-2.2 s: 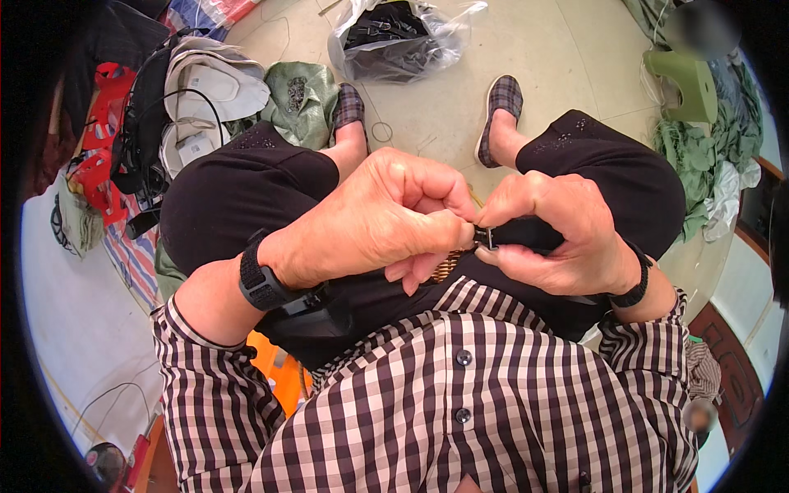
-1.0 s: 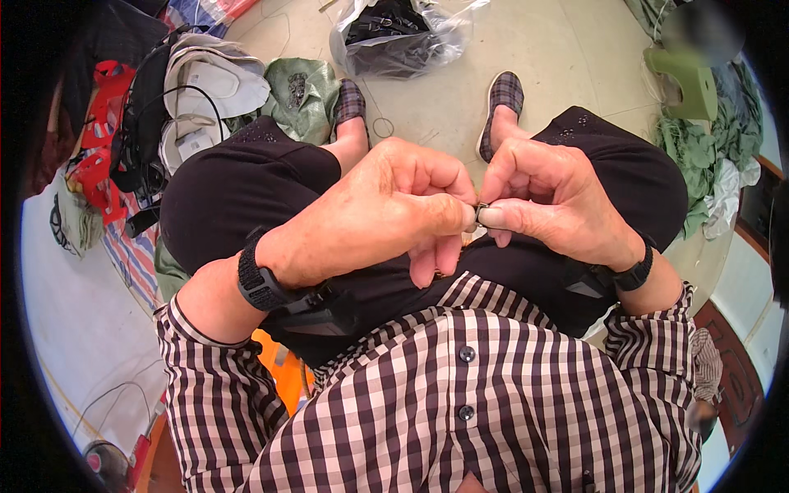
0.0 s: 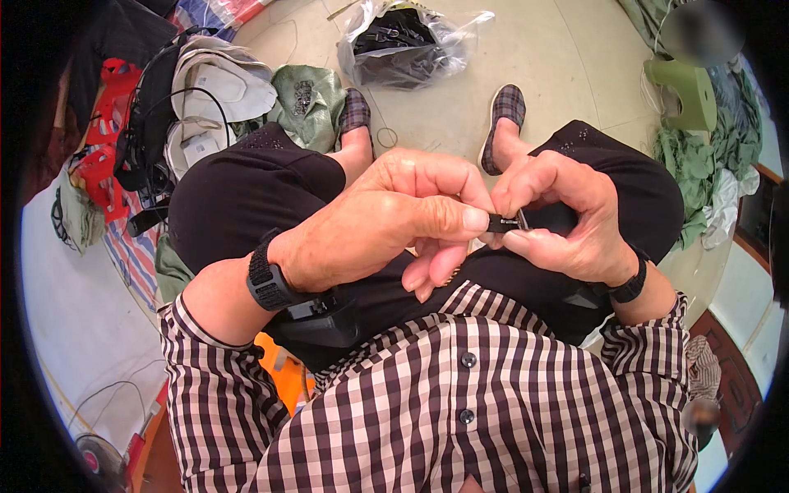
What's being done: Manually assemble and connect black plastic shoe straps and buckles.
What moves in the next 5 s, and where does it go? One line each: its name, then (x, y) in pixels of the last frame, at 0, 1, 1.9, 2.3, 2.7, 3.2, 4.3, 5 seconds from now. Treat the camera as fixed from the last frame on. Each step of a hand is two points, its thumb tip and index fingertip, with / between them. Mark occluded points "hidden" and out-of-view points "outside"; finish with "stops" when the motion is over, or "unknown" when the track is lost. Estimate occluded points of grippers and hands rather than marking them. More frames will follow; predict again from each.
black shoe strap with metal buckle: (508, 223) (498, 243) (496, 244) (490, 243) (487, 239) (492, 218) (518, 247) (504, 229)
left hand: (487, 210)/(481, 233) (480, 227)/(473, 253) (464, 227)/(455, 230) (470, 232)/(456, 242) (484, 229)/(467, 249) (476, 215)/(468, 233) (496, 234)/(480, 259) (494, 217)/(474, 245)
right hand: (508, 240)/(510, 207) (497, 257)/(500, 230) (510, 246)/(502, 228) (500, 243)/(500, 232) (495, 239)/(496, 227) (501, 236)/(494, 202) (518, 272)/(524, 229) (499, 257)/(500, 215)

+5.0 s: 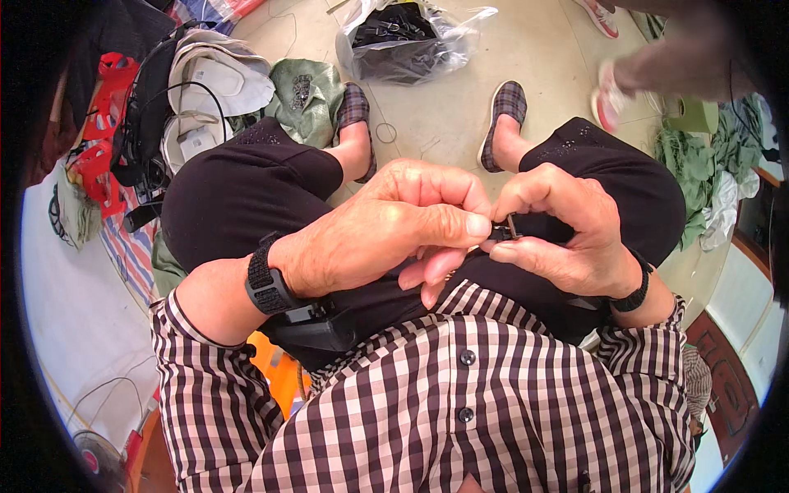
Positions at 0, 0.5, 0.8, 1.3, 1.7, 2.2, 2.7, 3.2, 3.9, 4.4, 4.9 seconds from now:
black shoe strap with metal buckle: (504, 230) (506, 239) (500, 242) (504, 241) (494, 244) (481, 237) (444, 219) (434, 217) (440, 187) (470, 113) (460, 145)
left hand: (495, 219)/(473, 246) (496, 217)/(479, 248) (492, 222)/(483, 250) (493, 231)/(480, 251) (482, 241)/(475, 251) (466, 225)/(462, 239) (438, 215)/(430, 227) (434, 211)/(420, 226) (429, 176)/(420, 196) (440, 113)/(439, 136) (457, 116)/(446, 152)
right hand: (499, 259)/(500, 216) (501, 249)/(511, 220) (502, 249)/(509, 230) (510, 249)/(514, 233) (504, 253)/(511, 236) (499, 240)/(492, 225) (462, 221)/(465, 216) (441, 223)/(446, 217) (457, 194)/(456, 179) (486, 156)/(495, 129) (471, 156)/(482, 139)

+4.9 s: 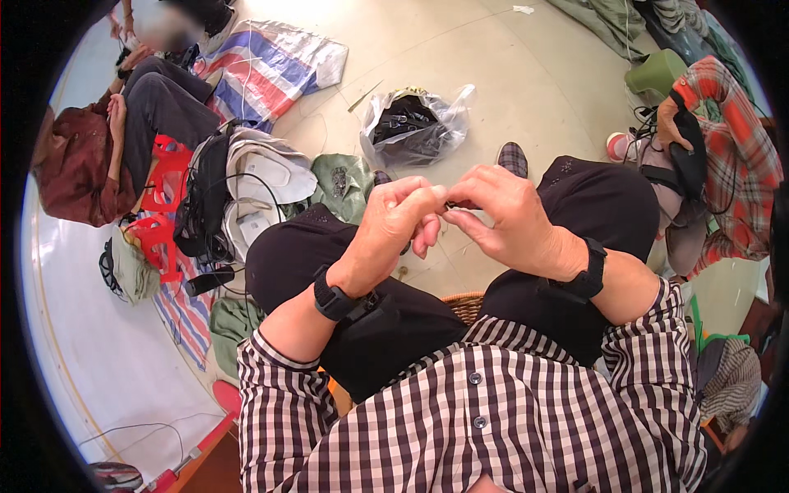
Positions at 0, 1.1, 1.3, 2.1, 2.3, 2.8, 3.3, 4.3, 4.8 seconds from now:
black shoe strap with metal buckle: (446, 206) (462, 189) (458, 194) (447, 177) (447, 178) (454, 181) (457, 177) (442, 155) (439, 158)
left hand: (437, 186)/(438, 213) (442, 194)/(449, 200) (448, 196)/(458, 205) (433, 194)/(447, 195) (436, 193)/(449, 196) (449, 200)/(457, 204) (452, 196)/(459, 201) (439, 166)/(444, 171) (436, 169)/(432, 174)
right hand: (457, 213)/(461, 198) (474, 163)/(474, 178) (467, 171)/(470, 186) (482, 169)/(475, 169) (477, 185)/(474, 175) (462, 179)/(457, 171) (475, 163)/(466, 172) (468, 159)/(459, 155) (461, 160)/(458, 170)

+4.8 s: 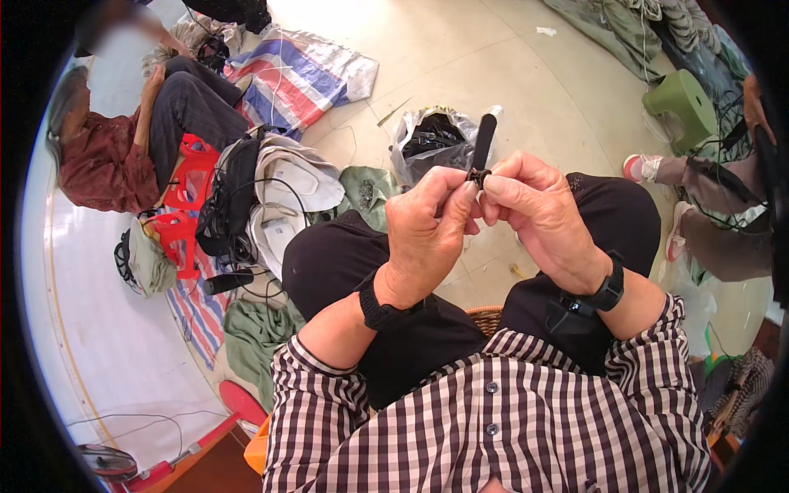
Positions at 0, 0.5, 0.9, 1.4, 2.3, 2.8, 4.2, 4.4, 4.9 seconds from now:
black shoe strap with metal buckle: (477, 176) (476, 175) (470, 171) (468, 167) (491, 172) (468, 172) (460, 188) (461, 196) (474, 208)
left hand: (473, 186)/(469, 191) (470, 183)/(467, 185) (463, 183)/(463, 184) (471, 180)/(469, 181) (487, 179)/(478, 179) (467, 184)/(467, 186) (463, 203)/(458, 202) (462, 211)/(455, 209) (471, 221)/(468, 217)
right hand: (498, 179)/(494, 188) (499, 175)/(494, 180) (483, 180)/(483, 178) (489, 163)/(487, 163) (505, 154)/(507, 170) (485, 167)/(485, 175) (478, 176)/(465, 174) (474, 202)/(458, 186) (477, 219)/(480, 204)

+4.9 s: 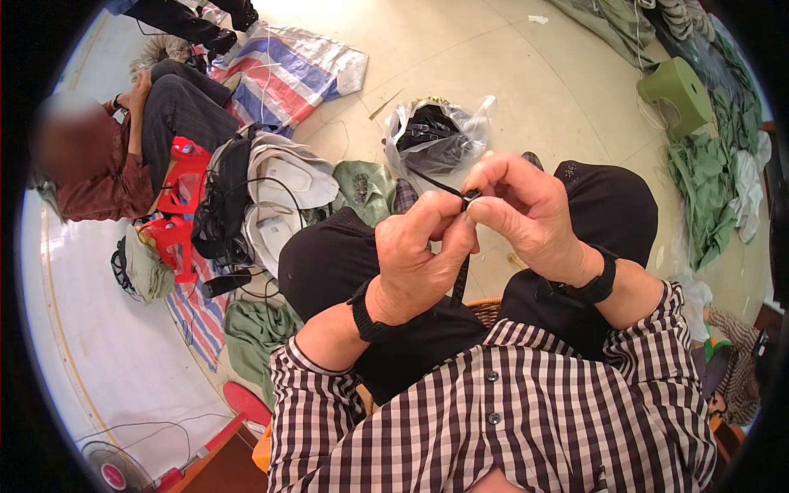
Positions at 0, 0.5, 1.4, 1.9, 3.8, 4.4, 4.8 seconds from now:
black shoe strap with metal buckle: (470, 197) (467, 193) (467, 194) (473, 196) (466, 184) (473, 215) (433, 172)
left hand: (468, 211)/(464, 207) (472, 209)/(470, 205) (468, 210)/(466, 210) (470, 208)/(471, 214) (462, 184)/(476, 186) (478, 201)/(491, 205) (424, 157)/(441, 153)
right hand: (473, 209)/(476, 193) (480, 186)/(474, 187) (472, 193)/(478, 193) (475, 163)/(474, 185) (468, 158)/(482, 177) (466, 181)/(479, 186) (471, 150)/(468, 163)

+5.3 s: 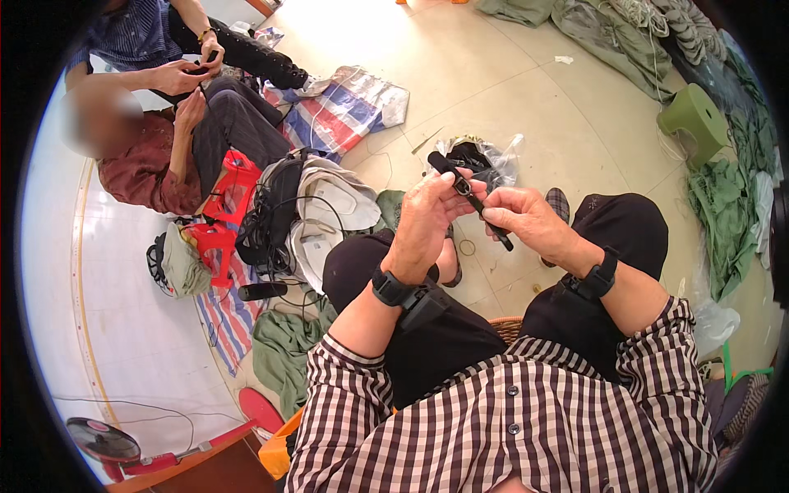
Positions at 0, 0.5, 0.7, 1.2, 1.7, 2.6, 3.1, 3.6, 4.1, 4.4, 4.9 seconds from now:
black shoe strap with metal buckle: (465, 189) (471, 199) (477, 206) (475, 195) (479, 210) (491, 220) (491, 216) (489, 217) (492, 220) (493, 197) (496, 204)
left hand: (451, 176)/(466, 172) (462, 185)/(471, 189) (467, 192)/(474, 197) (465, 183)/(470, 187) (469, 196)/(473, 199) (485, 210)/(489, 213) (480, 206)/(484, 208) (473, 200)/(475, 192) (475, 207)/(481, 201) (489, 178)/(492, 181) (489, 187)/(494, 186)
right hand: (485, 212)/(485, 220) (493, 210)/(493, 217) (498, 216)/(499, 222) (500, 208)/(502, 211) (499, 225)/(497, 212) (509, 237)/(506, 226) (510, 232)/(506, 219) (507, 234)/(506, 219) (507, 233)/(505, 222) (508, 224)/(502, 226) (516, 228)/(506, 236)

